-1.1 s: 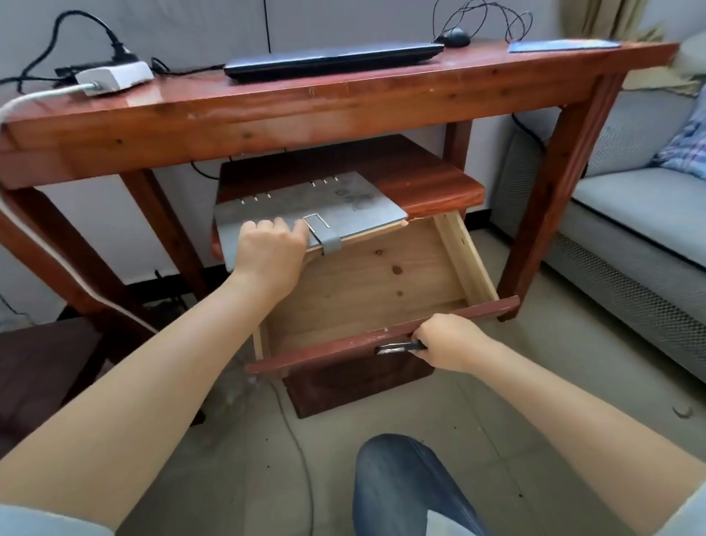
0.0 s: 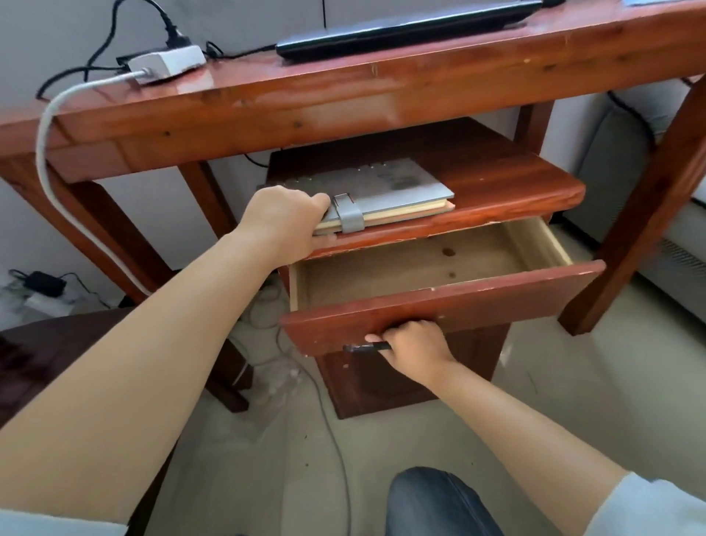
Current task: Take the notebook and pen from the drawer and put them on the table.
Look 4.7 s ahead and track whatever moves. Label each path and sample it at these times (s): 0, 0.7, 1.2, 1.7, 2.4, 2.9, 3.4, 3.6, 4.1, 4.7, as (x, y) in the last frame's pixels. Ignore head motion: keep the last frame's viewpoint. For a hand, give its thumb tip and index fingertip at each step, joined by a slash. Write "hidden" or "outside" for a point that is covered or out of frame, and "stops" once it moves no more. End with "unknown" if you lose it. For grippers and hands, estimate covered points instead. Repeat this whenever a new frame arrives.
gray ring-bound notebook: (359, 197) (362, 187) (268, 56) outside (210, 27) (205, 44) (190, 71) (208, 63) (216, 76) (207, 61)
black pen: (377, 347) (388, 297) (426, 89) outside outside (284, 18) (235, 58) (256, 43) (270, 38) (268, 40)
wooden drawer with red-brown front: (439, 301) (415, 264) (373, 165) hidden hidden hidden hidden hidden hidden hidden
left hand: (330, 221)/(318, 196) (337, 217)/(321, 192) (257, 37)/(233, 40) outside (254, 28)/(235, 31) (199, 37)/(184, 61) (166, 79)/(132, 90) (183, 72)/(153, 85) (183, 76)/(157, 99) (214, 53)/(206, 55)
right hand: (365, 333)/(385, 344) (375, 292)/(393, 308) (437, 86)/(435, 117) outside outside (270, 18)/(281, 34) (236, 52)/(254, 60) (254, 38)/(269, 52) (278, 39)/(281, 47) (272, 45)/(276, 55)

